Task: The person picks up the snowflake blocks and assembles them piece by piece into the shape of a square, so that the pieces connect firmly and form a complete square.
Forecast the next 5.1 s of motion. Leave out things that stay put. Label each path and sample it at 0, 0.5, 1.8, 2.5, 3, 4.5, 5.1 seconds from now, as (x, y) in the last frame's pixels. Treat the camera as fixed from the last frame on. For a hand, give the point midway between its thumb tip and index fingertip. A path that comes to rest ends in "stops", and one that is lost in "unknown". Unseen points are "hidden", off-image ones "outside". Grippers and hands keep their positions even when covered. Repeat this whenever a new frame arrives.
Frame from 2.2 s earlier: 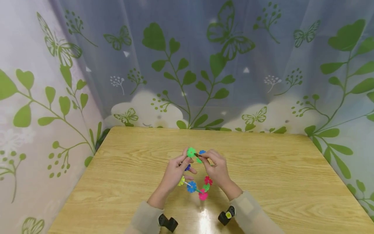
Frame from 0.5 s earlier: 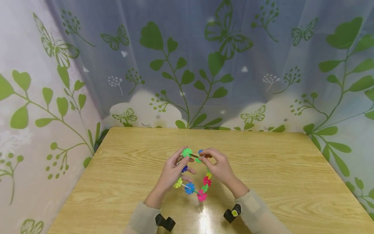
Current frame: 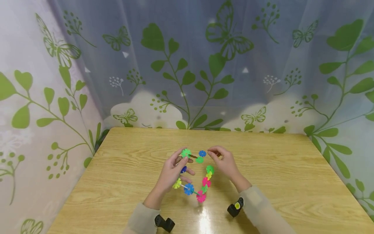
blue snowflake block: (202, 153) (202, 153) (208, 155) (212, 154) (210, 153) (200, 156) (199, 157)
right hand: (206, 150) (207, 146) (207, 152) (211, 151) (208, 150) (200, 153) (198, 154)

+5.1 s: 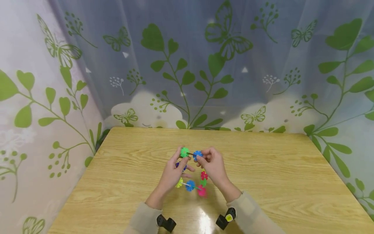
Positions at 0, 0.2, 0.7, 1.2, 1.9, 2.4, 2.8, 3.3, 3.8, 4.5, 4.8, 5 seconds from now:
multicolored snowflake block frame: (192, 177) (191, 177) (190, 176) (188, 175) (184, 176) (181, 176) (180, 176) (180, 175) (181, 174) (185, 174) stops
blue snowflake block: (198, 155) (196, 155) (194, 156) (192, 156) (188, 156) (184, 157) (183, 156) (183, 156) (185, 155) (188, 154) stops
brown snowflake block: (191, 154) (190, 153) (188, 154) (186, 153) (182, 154) (178, 155) (177, 154) (177, 154) (178, 153) (181, 152) stops
left hand: (186, 149) (185, 148) (183, 148) (181, 147) (176, 148) (173, 149) (172, 148) (172, 148) (173, 147) (176, 147) stops
right hand: (198, 154) (197, 153) (199, 150) (205, 148) (202, 155) (199, 158) (201, 158) (201, 155) (204, 154) (202, 155) stops

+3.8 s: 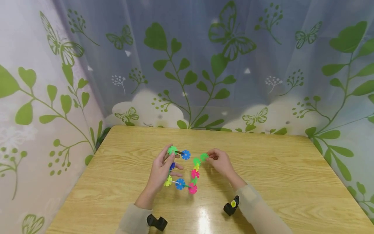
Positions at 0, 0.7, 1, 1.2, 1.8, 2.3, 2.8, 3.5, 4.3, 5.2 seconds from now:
multicolored snowflake block frame: (182, 174) (186, 174) (187, 173) (188, 173) (189, 174) (188, 174) (188, 172) (185, 169) stops
green snowflake block: (204, 157) (201, 157) (199, 158) (199, 156) (199, 156) (198, 157) (198, 157) (194, 154) stops
right hand: (205, 155) (203, 155) (201, 156) (200, 156) (199, 156) (198, 157) (199, 156) (210, 152) (201, 155) (203, 151)

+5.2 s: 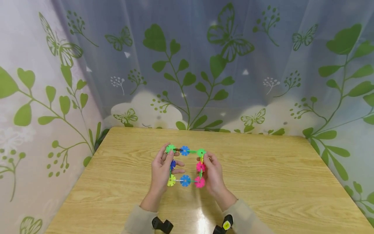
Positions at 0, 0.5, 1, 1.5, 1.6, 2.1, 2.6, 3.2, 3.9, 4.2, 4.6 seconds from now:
blue snowflake block: (185, 151) (185, 150) (187, 151) (188, 152) (189, 152) (187, 154) (186, 156) stops
brown snowflake block: (178, 150) (178, 149) (180, 150) (181, 151) (182, 151) (180, 154) (179, 156) stops
left hand: (172, 145) (173, 145) (174, 145) (177, 146) (177, 147) (179, 149) (184, 152) (187, 156) stops

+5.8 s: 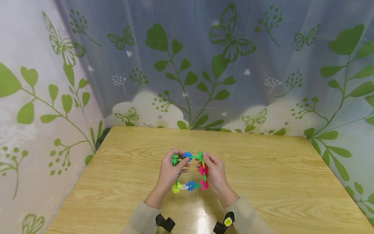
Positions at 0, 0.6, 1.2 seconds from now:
multicolored snowflake block frame: (189, 172) (195, 172) (199, 174)
blue snowflake block: (188, 157) (194, 158) (199, 161)
green snowflake block: (195, 157) (201, 158) (206, 161)
right hand: (200, 151) (207, 151) (215, 154)

